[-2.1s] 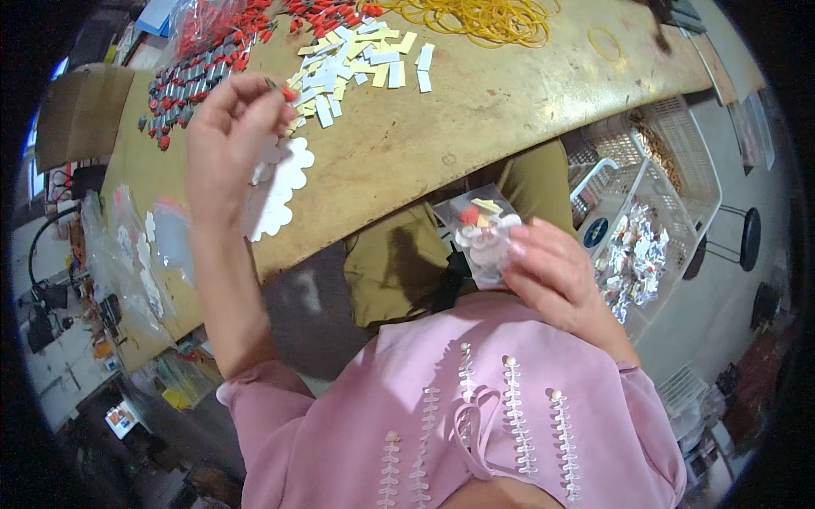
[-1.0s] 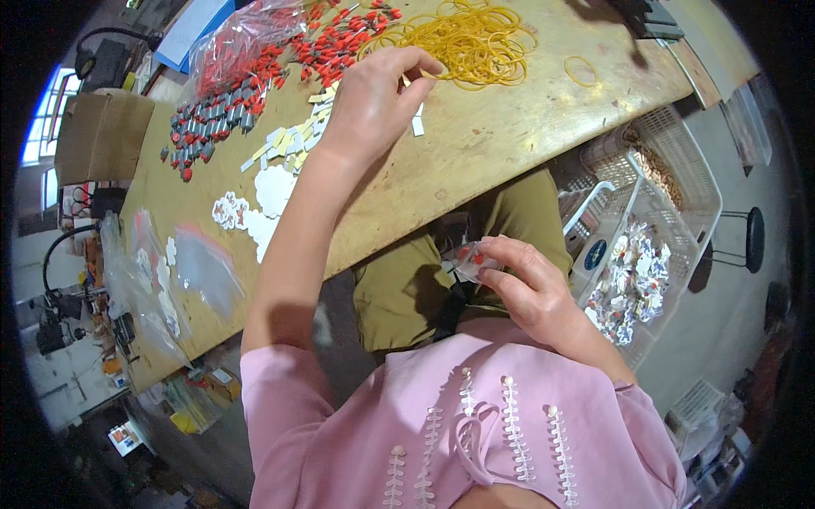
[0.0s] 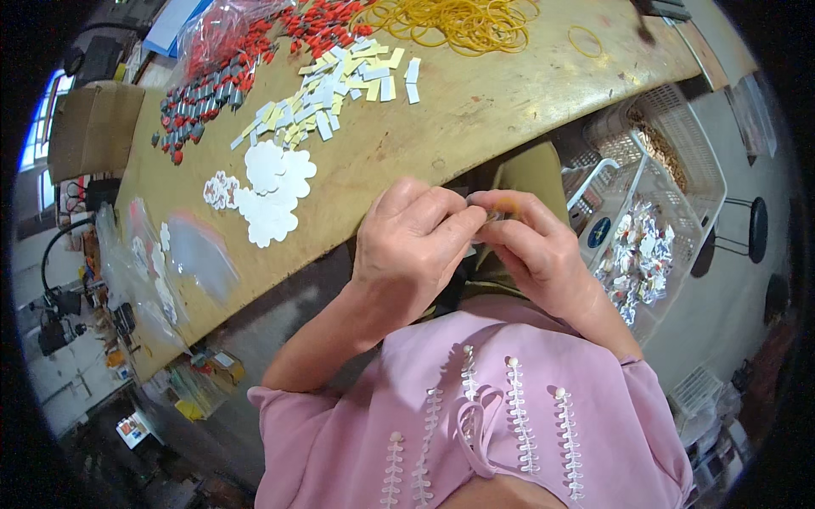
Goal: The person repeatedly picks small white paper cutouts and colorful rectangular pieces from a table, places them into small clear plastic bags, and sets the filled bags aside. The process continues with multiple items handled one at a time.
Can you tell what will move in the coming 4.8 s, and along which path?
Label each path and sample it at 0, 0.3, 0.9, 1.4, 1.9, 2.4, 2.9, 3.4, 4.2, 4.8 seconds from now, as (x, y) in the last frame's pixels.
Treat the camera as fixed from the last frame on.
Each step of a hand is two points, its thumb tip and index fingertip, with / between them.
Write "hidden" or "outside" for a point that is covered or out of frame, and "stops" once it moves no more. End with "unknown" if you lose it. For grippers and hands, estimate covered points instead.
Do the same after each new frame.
small clear zip bag of parts: (484, 216) (452, 255) (447, 244) (445, 247) (470, 254) (465, 243) (490, 238) (512, 213) (544, 189) hidden
small clear zip bag: hidden hidden hidden hidden hidden hidden hidden hidden (201, 270) (217, 256)
small grey part with red cap: hidden hidden hidden hidden hidden (452, 222) (486, 217) (517, 193) (552, 169) hidden
yellow rubber band: hidden hidden hidden hidden hidden (463, 249) (481, 249) (504, 220) (536, 190) hidden
left hand: (461, 228)/(479, 212) (425, 276)/(431, 269) (439, 255)/(435, 245) (437, 249)/(433, 237) (428, 263)/(420, 262) (454, 241)/(462, 229) (445, 257)/(450, 252) (291, 264)/(291, 255) (175, 284)/(178, 276) (199, 271)/(196, 254)
right hand: (491, 240)/(482, 228) (467, 273)/(462, 264) (470, 247)/(461, 238) (468, 234)/(464, 230) (502, 237)/(496, 229) (507, 267)/(494, 258) (502, 211)/(492, 208) (538, 184)/(518, 180) (576, 167)/(558, 160) (664, 222)/(665, 218)

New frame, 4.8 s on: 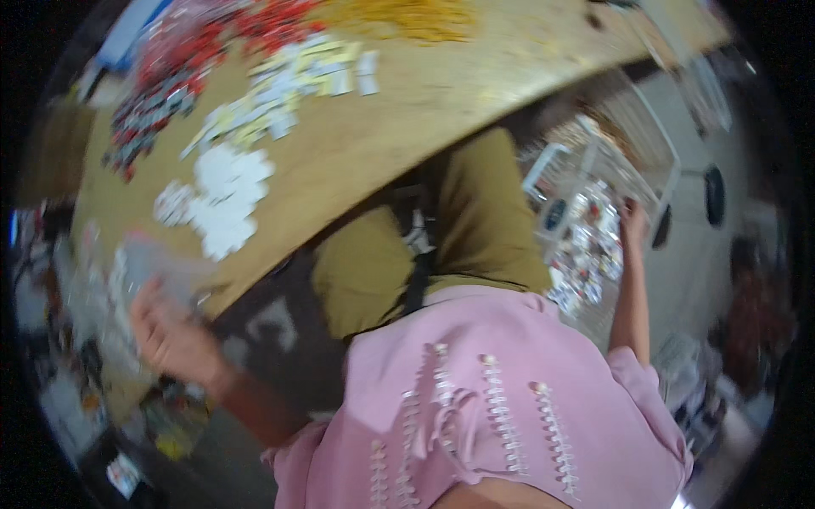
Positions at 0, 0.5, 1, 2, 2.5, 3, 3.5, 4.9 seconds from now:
small clear zip bag: (172, 277) (386, 251) (384, 222) (392, 252) (393, 280) (387, 262) (397, 261) (390, 239)
white flower-shaped paper cutout: hidden hidden hidden hidden hidden (219, 167) (223, 166) (184, 193)
left hand: (156, 296)/(150, 277) (361, 241)/(358, 234) (416, 261)/(388, 243) (396, 286)/(383, 287) (233, 192)/(210, 175) (225, 188)/(215, 180) (246, 174)/(218, 173) (166, 207)/(164, 202)
right hand: (615, 197)/(616, 194) (413, 248)/(400, 243) (403, 234)/(413, 245) (414, 244)/(407, 238) (430, 290)/(404, 280) (426, 272)/(398, 262) (428, 272)/(410, 262) (424, 256)/(405, 248)

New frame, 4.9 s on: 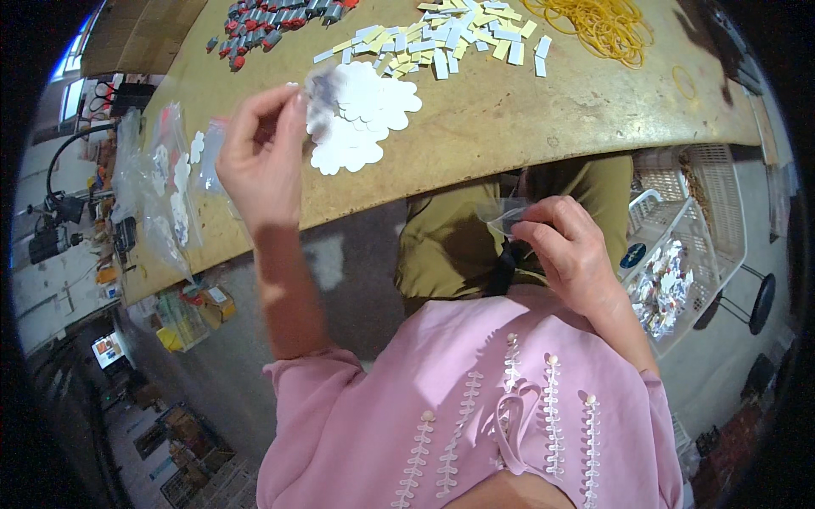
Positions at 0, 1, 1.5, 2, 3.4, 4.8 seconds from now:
small clear zip bag: (508, 216) (492, 234) (487, 246) (501, 227) (504, 231) (510, 225)
white flower-shaped paper cutout: (321, 92) (441, 203) (485, 250) hidden hidden hidden
left hand: (296, 98)/(294, 93) (473, 255)/(480, 238) (334, 168)/(319, 151) (314, 162)/(314, 155) (273, 43)/(259, 31) (528, 128)/(524, 123)
right hand: (533, 245)/(521, 230) (512, 260)/(499, 241) (519, 254)/(509, 241) (520, 256)/(509, 239) (523, 264)/(512, 242) (528, 255)/(521, 242)

